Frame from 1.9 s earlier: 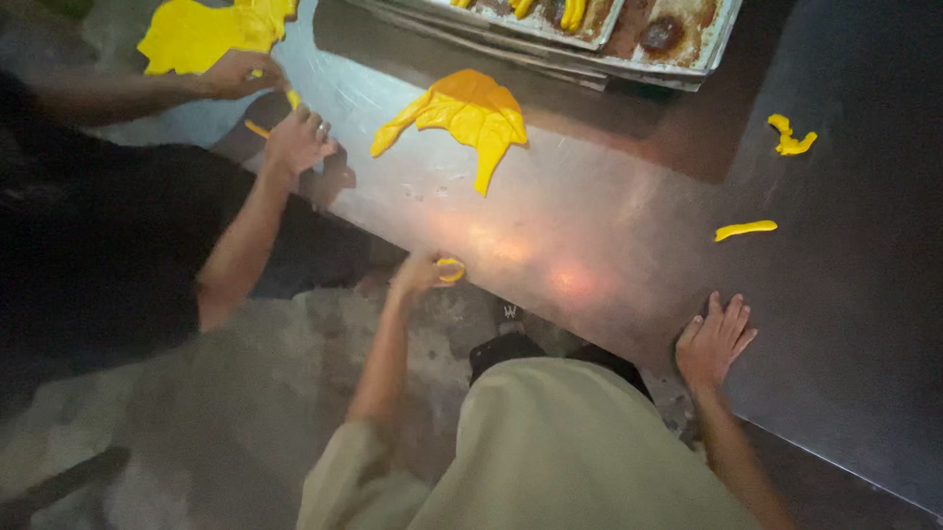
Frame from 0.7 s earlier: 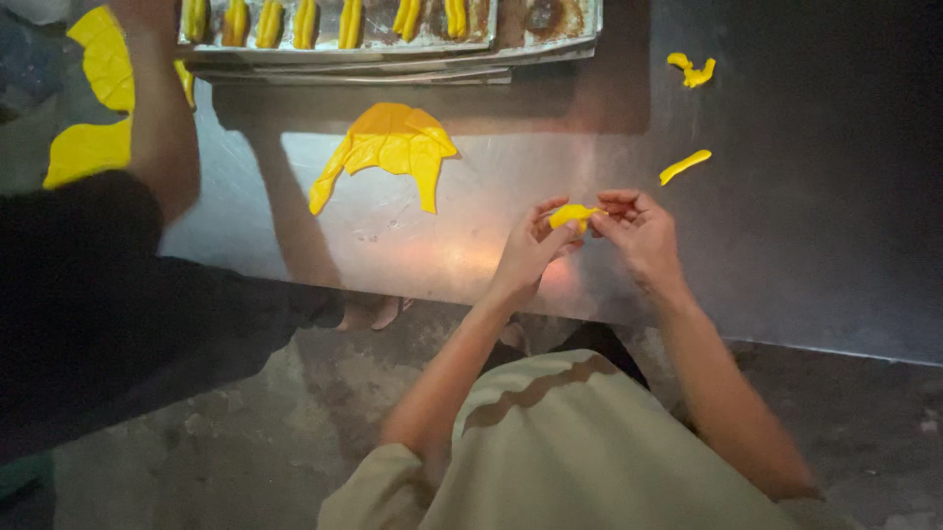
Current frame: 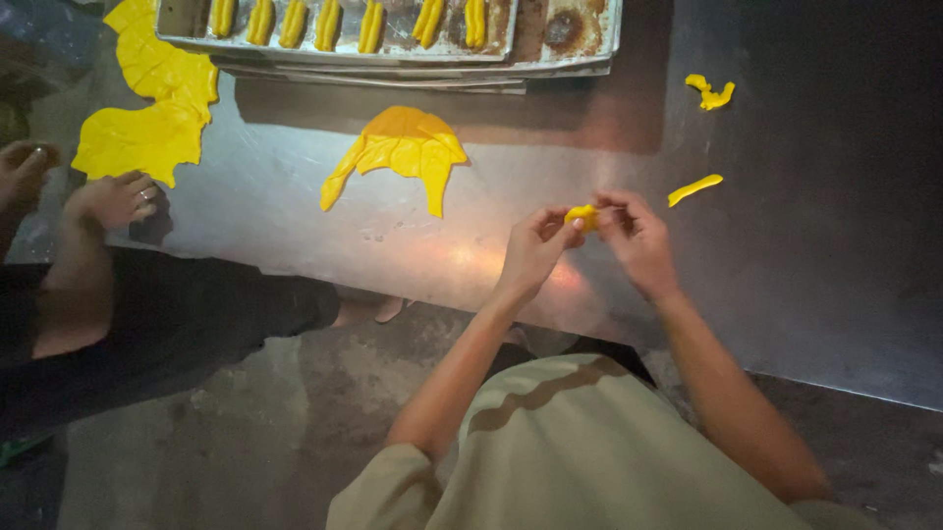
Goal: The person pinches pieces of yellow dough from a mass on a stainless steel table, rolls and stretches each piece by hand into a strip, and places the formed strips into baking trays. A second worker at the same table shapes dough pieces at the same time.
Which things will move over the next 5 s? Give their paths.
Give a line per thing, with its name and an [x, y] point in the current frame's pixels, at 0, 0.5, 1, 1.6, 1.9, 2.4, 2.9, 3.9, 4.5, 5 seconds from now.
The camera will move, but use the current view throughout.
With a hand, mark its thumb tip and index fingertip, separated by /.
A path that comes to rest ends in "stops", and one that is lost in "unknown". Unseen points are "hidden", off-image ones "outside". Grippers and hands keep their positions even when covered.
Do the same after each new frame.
yellow dough piece: [582, 218] [566, 228] [580, 217] [616, 158] [610, 136] [576, 239] [616, 208] [620, 237] [627, 241] [635, 238]
left hand: [575, 223]/[577, 215] [560, 242]/[562, 221] [552, 231]/[540, 201] [600, 150]/[601, 145] [671, 103]/[679, 101] [567, 229]/[582, 235] [546, 249]/[552, 242] [610, 257]/[608, 221] [524, 291]/[525, 278] [471, 311]/[474, 299]
right hand: [607, 215]/[600, 200] [578, 231]/[581, 219] [604, 215]/[594, 211] [630, 119]/[629, 127] [580, 107]/[590, 116] [587, 224]/[574, 220] [589, 263]/[616, 219] [622, 255]/[622, 221] [593, 182]/[608, 146] [604, 188]/[634, 153]

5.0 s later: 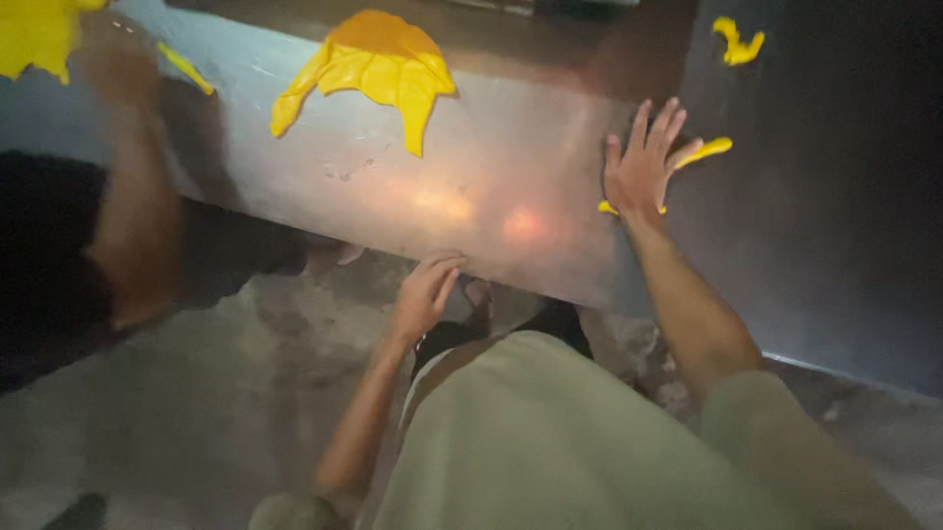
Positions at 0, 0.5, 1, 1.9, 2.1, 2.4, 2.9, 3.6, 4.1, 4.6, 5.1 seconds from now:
yellow dough piece: [631, 209] [621, 206] [615, 246] [607, 245] [612, 249] [612, 243] [600, 247] [586, 255] [526, 181] hidden hidden
yellow dough strip: [704, 150] [704, 150] [695, 156] [622, 207] [622, 207] [622, 207] [606, 232] [589, 248] [529, 176] hidden hidden
left hand: [451, 275]/[455, 261] [476, 272]/[480, 260] [639, 211]/[636, 185] [584, 260]/[585, 247] [584, 259]/[587, 240] [582, 239]/[587, 230] [570, 231]/[580, 222] [570, 260]/[571, 236] [416, 184]/[415, 157] [400, 176]/[396, 160] [402, 181]/[399, 166]
right hand: [606, 149]/[644, 113] [599, 144]/[640, 108] [707, 164]/[715, 130] [628, 262]/[635, 252] [627, 265]/[642, 246] [633, 250]/[640, 238] [625, 241]/[627, 230] [595, 269]/[593, 245] [534, 179]/[532, 174] unknown

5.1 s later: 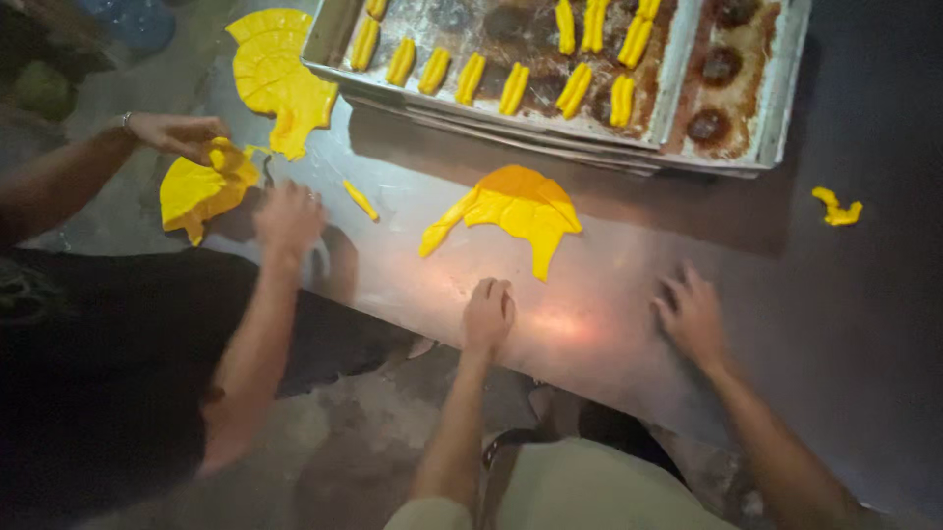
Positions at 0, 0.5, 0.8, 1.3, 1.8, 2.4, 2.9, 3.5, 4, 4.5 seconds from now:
yellow dough piece: hidden hidden hidden hidden hidden [642, 241] [747, 331] [751, 398] [828, 445] [746, 360]
yellow dough piece: hidden hidden hidden hidden hidden hidden hidden hidden [700, 297] [666, 273]
left hand: [508, 300]/[507, 287] [514, 264]/[507, 254] [551, 186]/[532, 184] [631, 266]/[638, 246] [534, 288]/[528, 277] [542, 290]/[534, 277] [614, 301]/[605, 286] [717, 332]/[696, 318] [685, 299]/[671, 286] [739, 357]/[738, 347]
right hand: [652, 299]/[663, 275] [723, 369]/[732, 341] [720, 370]/[730, 342] [718, 377]/[729, 350] [616, 237]/[629, 226] [661, 233]/[664, 230] [769, 344]/[761, 336] [772, 437]/[762, 438] [847, 465]/[842, 446] [749, 378]/[760, 353]

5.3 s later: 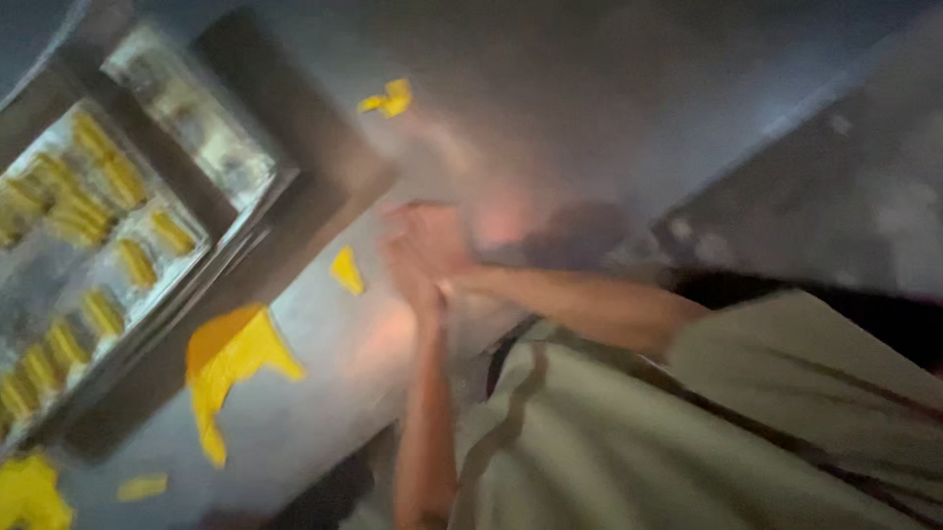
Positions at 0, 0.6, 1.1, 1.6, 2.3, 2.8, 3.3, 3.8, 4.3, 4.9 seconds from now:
yellow dough piece: [432, 274] [421, 289] [418, 156] [466, 269] [467, 275] [474, 262] [473, 247] [489, 95] [469, 204] [469, 221]
left hand: [416, 238]/[434, 236] [387, 280]/[423, 270] [383, 304]/[405, 299] [432, 284]/[447, 270] [456, 280]/[455, 263] [463, 267]/[464, 257] [465, 253]/[465, 244] [418, 301]/[413, 284] [449, 257]/[443, 246] [453, 233]/[447, 222]
right hand: [390, 211]/[401, 229] [433, 255]/[417, 272] [464, 218]/[438, 187] [467, 262]/[461, 259] [464, 273]/[460, 264] [471, 257]/[466, 250] [472, 244]/[467, 239] [478, 177]/[472, 141] [488, 203]/[487, 175] [482, 223]/[469, 199]

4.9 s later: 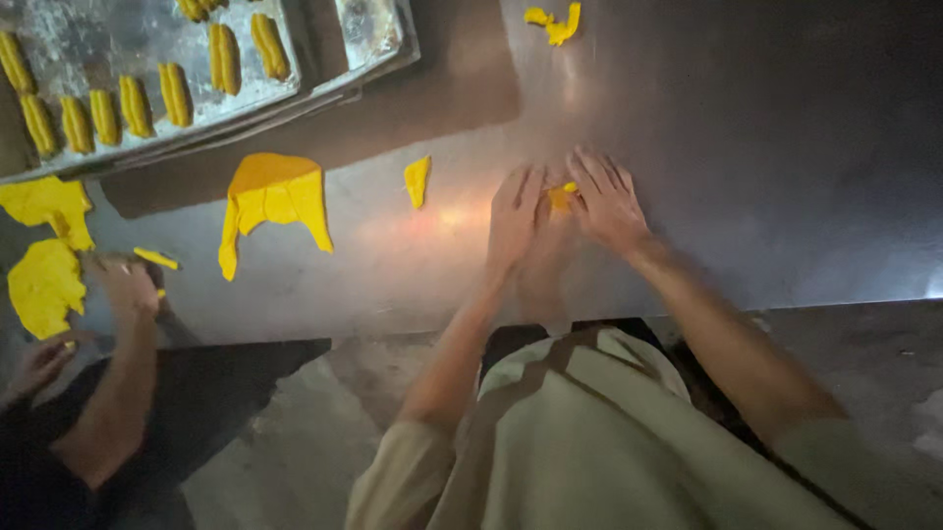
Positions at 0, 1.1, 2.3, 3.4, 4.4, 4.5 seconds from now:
yellow dough piece: [561, 194] [570, 187] [570, 164] stops
yellow dough piece: [417, 180] [417, 180] [417, 180] [470, 178] [500, 234] [518, 231]
left hand: [540, 199]/[540, 184] [404, 346]/[395, 322] [519, 286]/[519, 262] [464, 170]/[462, 165] [490, 222]/[498, 209] [498, 223]/[516, 220]
right hand: [573, 203]/[574, 170] [559, 121]/[596, 79] [596, 273]/[613, 235] [593, 211]/[592, 200] [509, 256]/[497, 237] [516, 228]/[514, 219]

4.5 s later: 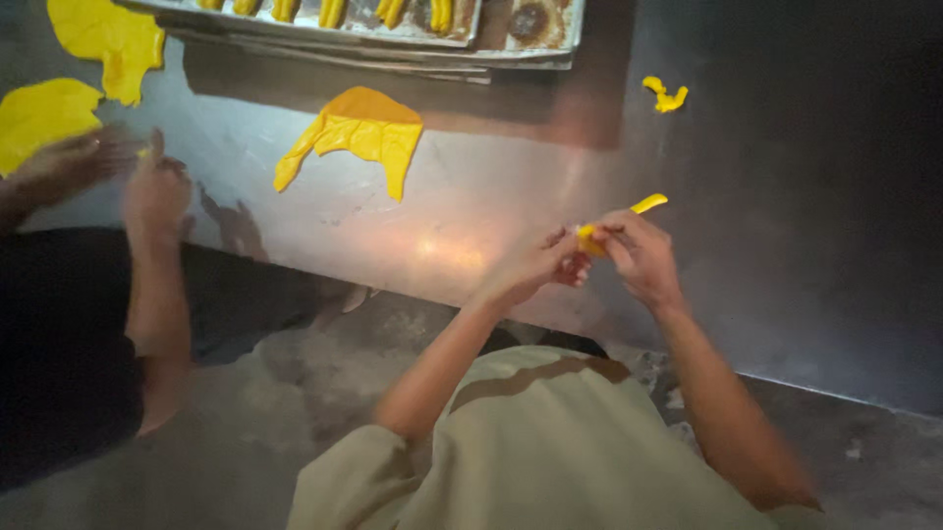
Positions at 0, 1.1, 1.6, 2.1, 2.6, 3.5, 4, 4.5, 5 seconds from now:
yellow dough piece: [591, 240] [564, 205] [581, 214] [567, 226] [579, 235] [586, 245] [572, 276] [556, 277] [566, 281]
left hand: [574, 229]/[583, 235] [502, 216]/[518, 226] [530, 240]/[530, 230] [562, 239]/[567, 227] [547, 281]/[547, 275] [441, 297]/[439, 293] [551, 273]/[550, 267] [527, 276]/[526, 270] [538, 291]/[551, 273]
right hand: [598, 234]/[598, 226] [624, 179]/[579, 194] [562, 271]/[577, 242] [581, 249]/[578, 233] [600, 275]/[600, 264] [564, 203]/[593, 174] [660, 141]/[680, 110] [641, 316]/[666, 284] [580, 296]/[583, 277]

